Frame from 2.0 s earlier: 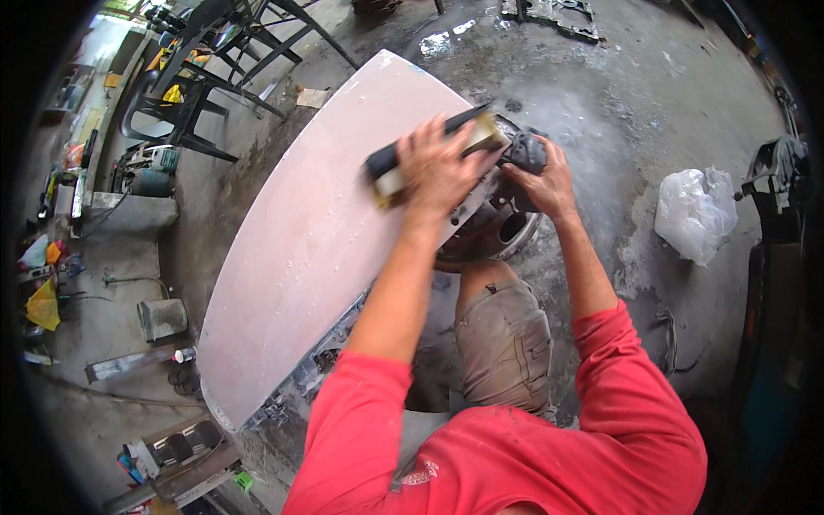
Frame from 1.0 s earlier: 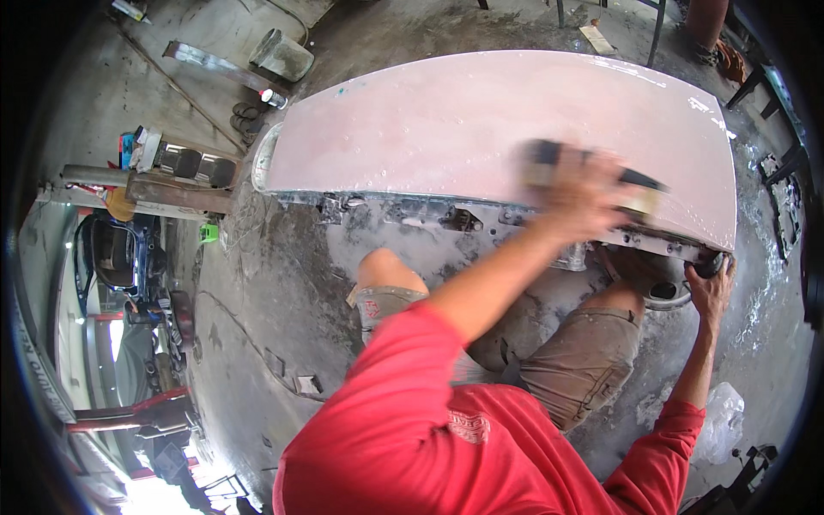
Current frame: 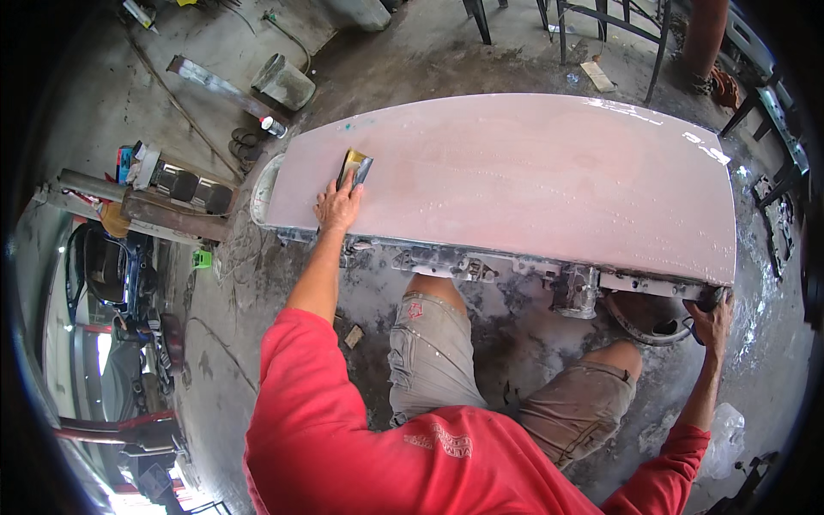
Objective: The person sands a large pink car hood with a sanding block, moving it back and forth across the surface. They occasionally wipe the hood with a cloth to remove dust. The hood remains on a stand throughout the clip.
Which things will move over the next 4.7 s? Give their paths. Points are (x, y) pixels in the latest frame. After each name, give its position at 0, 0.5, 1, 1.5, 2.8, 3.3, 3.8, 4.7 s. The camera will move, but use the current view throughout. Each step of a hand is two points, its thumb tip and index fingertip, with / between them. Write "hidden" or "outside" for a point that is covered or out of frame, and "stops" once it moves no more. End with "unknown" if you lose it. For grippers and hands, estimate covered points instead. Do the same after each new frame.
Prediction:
black and yellow sanding block: (348, 183) (639, 196) (651, 176) (452, 156) (725, 222) (383, 175) (634, 183) (536, 211)
left hand: (378, 187)/(370, 162) (649, 223)/(653, 201) (661, 206)/(670, 185) (458, 178)/(473, 152) (733, 258)/(743, 241) (409, 176)/(398, 154) (639, 206)/(651, 188) (534, 230)/(557, 213)

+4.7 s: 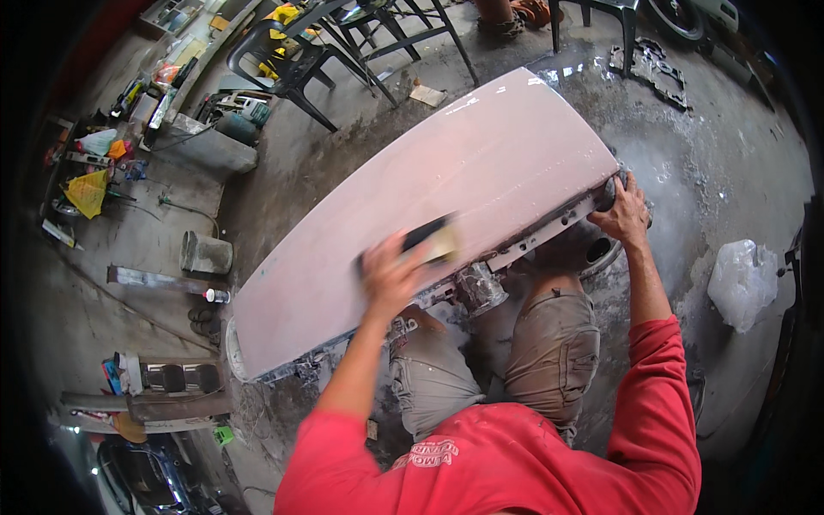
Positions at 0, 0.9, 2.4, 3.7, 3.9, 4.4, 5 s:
black and yellow sanding block: (409, 254) (325, 308) (383, 165) (497, 87) (434, 121) (402, 140) (282, 281)
dark gray cloth: (608, 193) (620, 191) (620, 201) (612, 209) (617, 203) stops
left hand: (419, 267)/(424, 244) (344, 311)/(336, 295) (396, 176)/(394, 158) (499, 97)/(495, 85) (449, 129)/(449, 114) (423, 138)/(420, 129) (299, 271)/(287, 262)
right hand: (596, 218)/(616, 175) (610, 208)/(629, 169) (609, 222)/(625, 178) (600, 235)/(619, 191) (608, 223)/(622, 180) stops

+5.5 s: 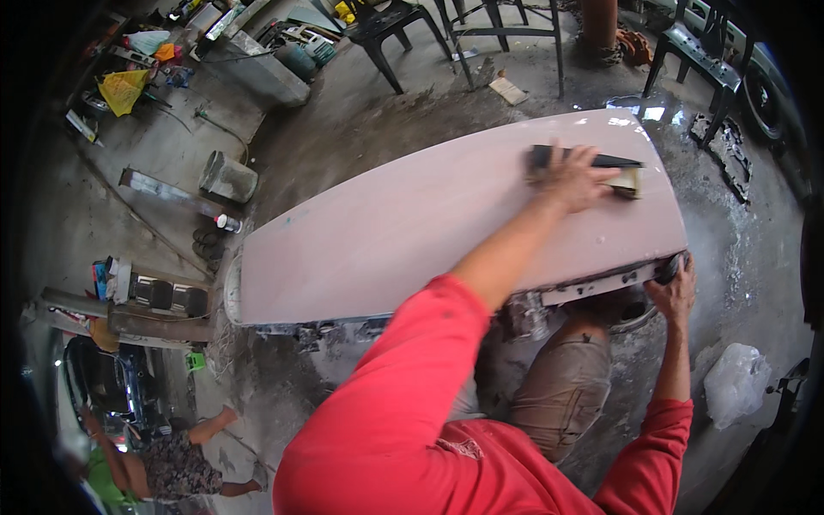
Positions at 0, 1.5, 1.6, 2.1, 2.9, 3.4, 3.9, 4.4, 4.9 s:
black and yellow sanding block: (585, 170) (581, 229) (623, 227) (296, 296) (298, 271) (580, 170) (558, 165) (375, 206) (615, 141)
left hand: (597, 193)/(603, 172) (601, 255)/(609, 233) (641, 256)/(649, 233) (312, 287)/(303, 276) (316, 258)/(304, 249) (586, 192)/(596, 170) (565, 189)/(577, 170) (388, 219)/(392, 196) (626, 163)/(631, 146)

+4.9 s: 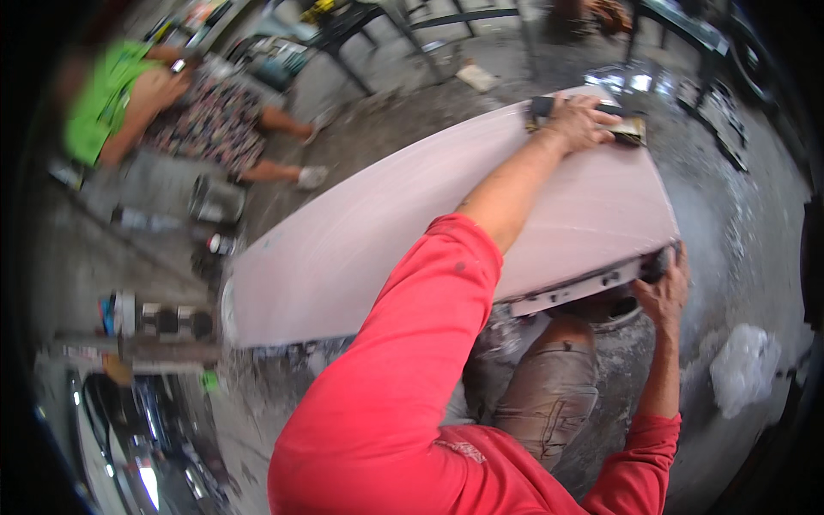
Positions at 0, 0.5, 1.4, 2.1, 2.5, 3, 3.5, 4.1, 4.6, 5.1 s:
black and yellow sanding block: (587, 122) (299, 225) (329, 236) (271, 312) (583, 220) (338, 297) (478, 247) (648, 205) (434, 254) (337, 300)
dark gray cloth: (655, 264) (663, 269) (656, 263) (660, 254) (656, 248) (651, 249) (653, 251) (655, 249) (651, 247) (666, 241)
left hand: (602, 146)/(607, 125) (319, 209)/(311, 202) (350, 228)/(340, 214) (289, 303)/(277, 291) (602, 232)/(600, 203) (361, 292)/(347, 273) (480, 269)/(491, 244) (658, 226)/(671, 206) (451, 270)/(449, 248) (360, 308)/(346, 289)
right hand: (641, 281)/(672, 246) (646, 280)/(676, 242) (641, 276)/(673, 242) (642, 267)/(676, 233) (638, 264)/(674, 230) (636, 267)/(669, 235) (633, 270)/(664, 240) (628, 271)/(657, 241) (631, 267)/(661, 238) (648, 251)/(678, 221)

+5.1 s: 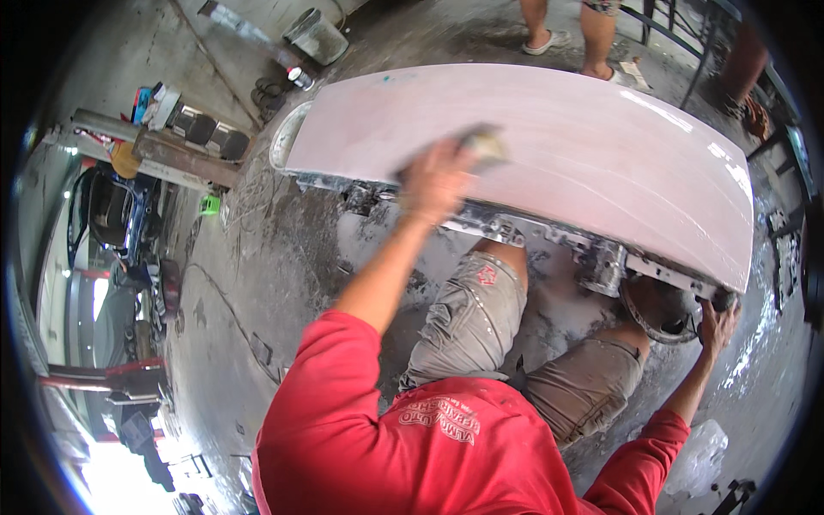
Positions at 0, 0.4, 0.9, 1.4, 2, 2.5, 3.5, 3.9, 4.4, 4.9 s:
black and yellow sanding block: (453, 160) (617, 180) (363, 131) (702, 178) (690, 152) (449, 74) (489, 93) (737, 206) (417, 116) (704, 253)
left hand: (472, 180)/(469, 154) (631, 199)/(638, 186) (385, 128)/(377, 114) (708, 190)/(710, 173) (703, 166)/(704, 144) (463, 84)/(466, 68) (488, 111)/(502, 93) (741, 230)/(751, 221) (440, 112)/(429, 104) (715, 283)/(726, 261)
right hand: (708, 298)/(737, 293) (712, 301)/(741, 296) (705, 311)/(737, 307) (701, 312)/(733, 305) (698, 320)/(729, 308) (703, 317)/(732, 309) (701, 319)/(728, 306) (700, 311)/(728, 303) (704, 306)/(733, 298) (702, 296)/(730, 292)

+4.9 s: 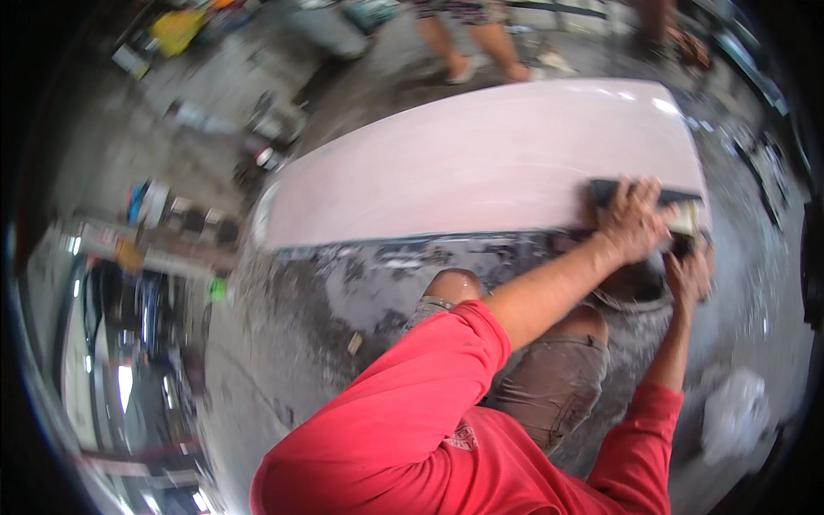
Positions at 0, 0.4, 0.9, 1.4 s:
black and yellow sanding block: (644, 209) (471, 207) (284, 222) (282, 217)
dark gray cloth: (682, 247) (696, 244) (711, 278) (485, 181)
left hand: (666, 234)/(672, 206) (497, 222)/(493, 193) (290, 222)/(283, 217) (288, 219)/(281, 212)
right hand: (671, 253)/(701, 235) (679, 247)/(713, 231) (708, 258)/(720, 251) (470, 221)/(500, 160)

